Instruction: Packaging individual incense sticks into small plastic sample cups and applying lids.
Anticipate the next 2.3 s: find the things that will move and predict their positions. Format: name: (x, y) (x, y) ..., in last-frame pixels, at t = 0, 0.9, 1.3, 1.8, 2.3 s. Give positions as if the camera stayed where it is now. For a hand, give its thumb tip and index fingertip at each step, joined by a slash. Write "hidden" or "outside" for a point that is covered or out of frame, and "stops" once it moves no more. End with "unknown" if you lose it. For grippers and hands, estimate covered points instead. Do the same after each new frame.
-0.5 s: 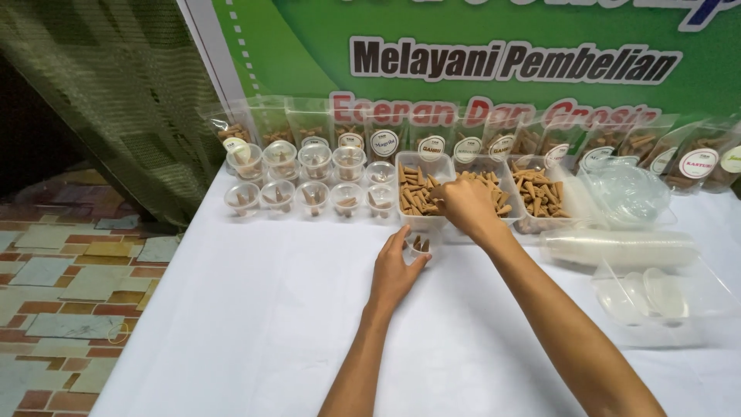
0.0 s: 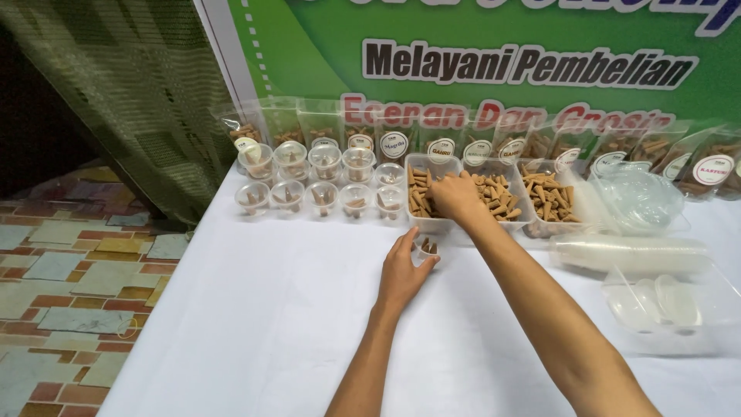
brown incense cone: hidden hidden (438, 186) (437, 239) (428, 248)
right hand: (436, 198)/(435, 199) (434, 197)/(435, 198) (444, 196)/(440, 198) (455, 235)/(445, 235) (447, 248)/(434, 243)

